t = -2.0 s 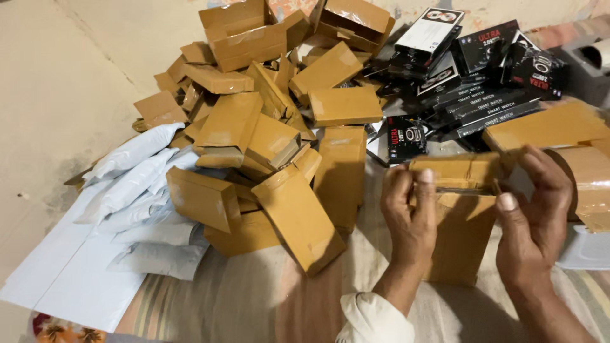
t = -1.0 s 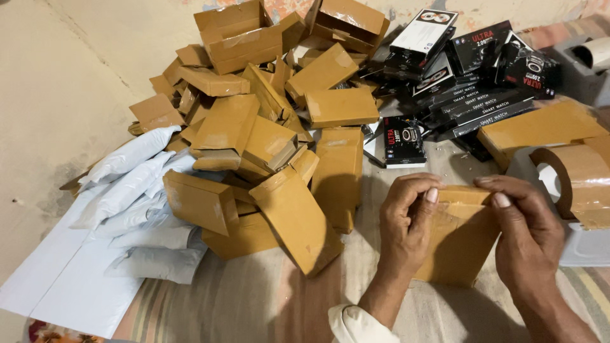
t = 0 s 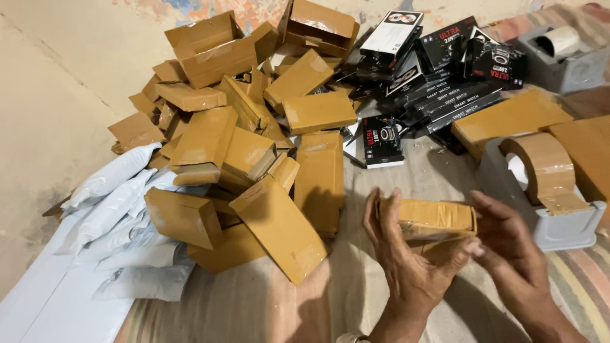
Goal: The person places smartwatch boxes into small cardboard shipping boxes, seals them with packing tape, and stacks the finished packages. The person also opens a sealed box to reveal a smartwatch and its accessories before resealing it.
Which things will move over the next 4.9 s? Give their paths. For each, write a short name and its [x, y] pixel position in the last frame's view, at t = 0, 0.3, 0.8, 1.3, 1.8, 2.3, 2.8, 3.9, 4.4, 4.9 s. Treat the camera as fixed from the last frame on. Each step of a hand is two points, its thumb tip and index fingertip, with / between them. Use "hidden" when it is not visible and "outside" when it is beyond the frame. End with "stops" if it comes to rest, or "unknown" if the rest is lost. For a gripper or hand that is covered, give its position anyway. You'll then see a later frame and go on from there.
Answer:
small brown cardboard shipping box: [431, 227] [457, 225] [408, 205] [408, 205] [408, 205] [408, 205] [408, 205] [408, 205] [408, 205] [387, 208]
strip of brown packing tape: hidden hidden hidden hidden [576, 203] [575, 225] [580, 229] [572, 244] [481, 238] [437, 186]
left hand: [472, 245]/[393, 199] [506, 267]/[435, 173] [505, 201]/[482, 155] [552, 155]/[520, 155] [561, 167]/[550, 159] [566, 183]/[547, 185] [553, 183]/[544, 180] [583, 232]/[563, 245] [475, 227]/[474, 219] [426, 187]/[422, 188]
right hand: [476, 251]/[480, 204] [496, 287]/[505, 213] outside [559, 194]/[581, 173] [600, 217]/outside [605, 240]/outside [601, 233]/outside [588, 256]/[604, 244] [505, 243]/[513, 225] [450, 181]/[454, 158]

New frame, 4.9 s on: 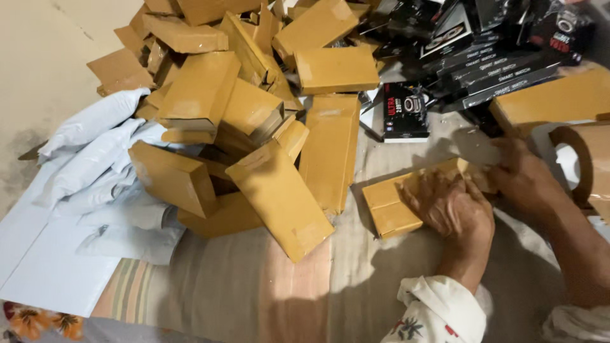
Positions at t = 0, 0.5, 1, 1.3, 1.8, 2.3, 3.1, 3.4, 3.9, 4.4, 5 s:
small brown cardboard shipping box: [415, 197] [399, 209] [402, 207] [396, 209] [400, 204] [468, 192] [472, 222] [484, 230] [481, 238] [487, 228] [431, 195]
strip of brown packing tape: [476, 175] [466, 217] [462, 218] [464, 221] [472, 208] hidden hidden hidden hidden hidden hidden
left hand: [466, 178]/[459, 178] [461, 215]/[452, 211] [456, 219]/[428, 190] [450, 220]/[450, 196] [452, 250]/[468, 174] [520, 227]/[405, 172] [484, 207]/[477, 209] [482, 218]/[475, 223] [460, 229]/[473, 217] [539, 268]/[475, 216] [368, 187]/[356, 175]
right hand: [490, 170]/[499, 143] [485, 213]/[500, 185] [476, 213]/[491, 180] [472, 211]/[488, 184] [507, 197]/[505, 189] [508, 207]/[517, 173] [506, 210]/[505, 204] [516, 205]/[532, 195] [518, 215]/[520, 198] [572, 205]/[507, 193] [501, 194]/[502, 176]

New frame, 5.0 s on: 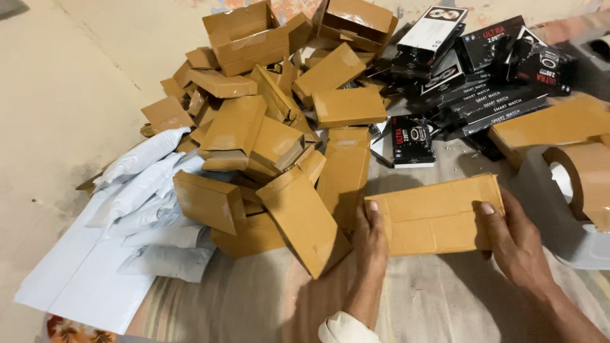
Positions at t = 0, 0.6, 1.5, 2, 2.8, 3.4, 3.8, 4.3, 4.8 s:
small brown cardboard shipping box: [434, 216] [445, 222] [442, 224] [446, 227] [442, 223] [443, 226] [444, 230] [447, 224] [441, 222]
left hand: [374, 202]/[364, 195] [424, 205]/[410, 192] [431, 201]/[418, 196] [434, 208]/[423, 198] [450, 277]/[431, 222] [440, 199]/[421, 190] [426, 212]/[409, 200] [442, 245]/[420, 205] [440, 240]/[427, 210]
right hand: [490, 209]/[492, 196] [442, 216]/[469, 196] [440, 208]/[458, 190] [455, 213]/[456, 195] [444, 261]/[442, 217] [461, 200]/[461, 185] [449, 214]/[466, 199] [431, 225]/[452, 199] [441, 216]/[459, 212]

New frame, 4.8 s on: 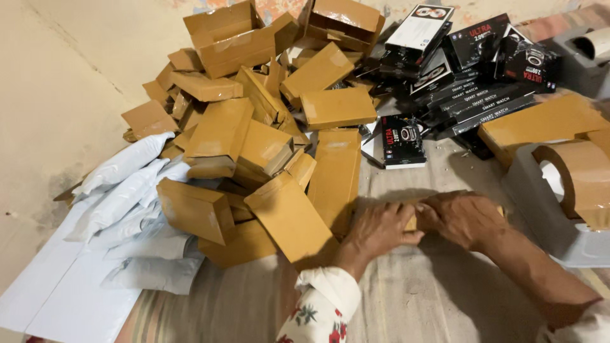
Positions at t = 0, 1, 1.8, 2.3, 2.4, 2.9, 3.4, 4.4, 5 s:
small brown cardboard shipping box: [424, 219] [427, 228] [431, 228] [432, 228] [433, 227] [425, 227] [456, 233] hidden hidden
small brown cardboard shipping box: [543, 122] [543, 122] [543, 122] [543, 122] [543, 122] [543, 122] [543, 122] [543, 122] [464, 164]
left hand: [424, 238]/[410, 208] [397, 209]/[384, 193] [412, 213]/[392, 195] [415, 204]/[397, 203] [416, 212]/[396, 206] [390, 210]/[378, 197] [360, 215]/[365, 213] [365, 210]/[364, 214] [372, 209]/[369, 212]
right hand: [424, 214]/[441, 209] [443, 214]/[455, 186] [442, 218]/[459, 189] [439, 211]/[463, 203] [453, 212]/[465, 204] [450, 264]/[435, 201] [485, 292]/[468, 207] [450, 168]/[449, 131] [444, 138]/[447, 119]

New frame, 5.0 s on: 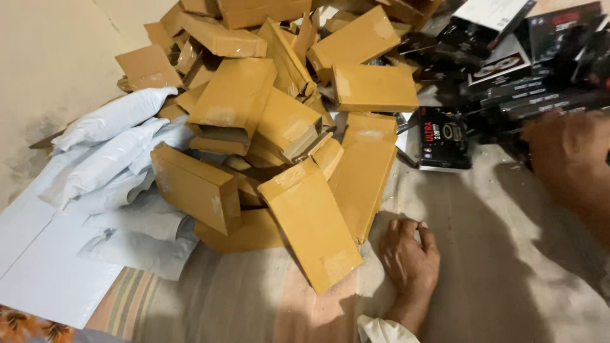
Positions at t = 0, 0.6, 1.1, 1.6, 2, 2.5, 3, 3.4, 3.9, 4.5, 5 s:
small brown cardboard shipping box: [531, 179] [443, 208] [457, 226] [465, 225] [491, 254] [498, 271] [469, 279] [460, 258] [454, 249] [454, 280] [426, 250]
black smartwatch box lid: [444, 138] [444, 138] [444, 138] [444, 138] [444, 138] [444, 138] [449, 133] [492, 190] [509, 194] [541, 193] [552, 164]
left hand: [423, 224]/[417, 225] [435, 219]/[425, 202] [466, 270]/[447, 224] [444, 240]/[458, 226] [523, 317]/[522, 271] [486, 302]/[500, 275] [418, 274]/[429, 254] [413, 253]/[443, 243] [407, 251]/[434, 237] [405, 280]/[431, 262] [361, 240]/[389, 238]
right hand: [529, 150]/[538, 127] [526, 266]/[564, 251] [493, 211]/[496, 206] [501, 218]/[514, 219] [534, 290]/[544, 215] [557, 294]/[537, 236] [441, 149]/[454, 159] [505, 236]/[526, 228] [498, 225]/[522, 194] [550, 204]/[548, 212] [568, 173]/[571, 148]

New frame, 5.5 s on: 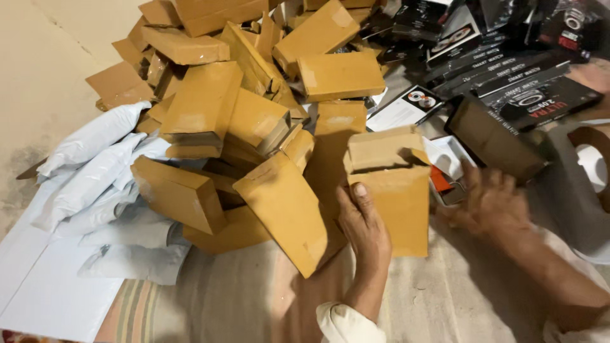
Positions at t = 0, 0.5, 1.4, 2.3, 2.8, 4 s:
white smartwatch tray with orange strap: [450, 171] [487, 182] [437, 235] [457, 255] [449, 252] [455, 262]
smartwatch with black face: [453, 195] [520, 215] [467, 259] [528, 254] [498, 272] [504, 290]
white folded instruction leaflet: [442, 154] [486, 159] [426, 206] [442, 225] [439, 224] [464, 224]
left hand: [361, 185]/[353, 174] [393, 184]/[361, 163] [410, 234]/[424, 217] [414, 240]/[422, 224] [411, 240]/[425, 222] [425, 255]/[439, 237]
right hand: [441, 208]/[472, 161] [500, 234]/[552, 156] [479, 266]/[488, 242] [533, 240]/[530, 237] [498, 268]/[508, 256] [491, 251]/[489, 239]

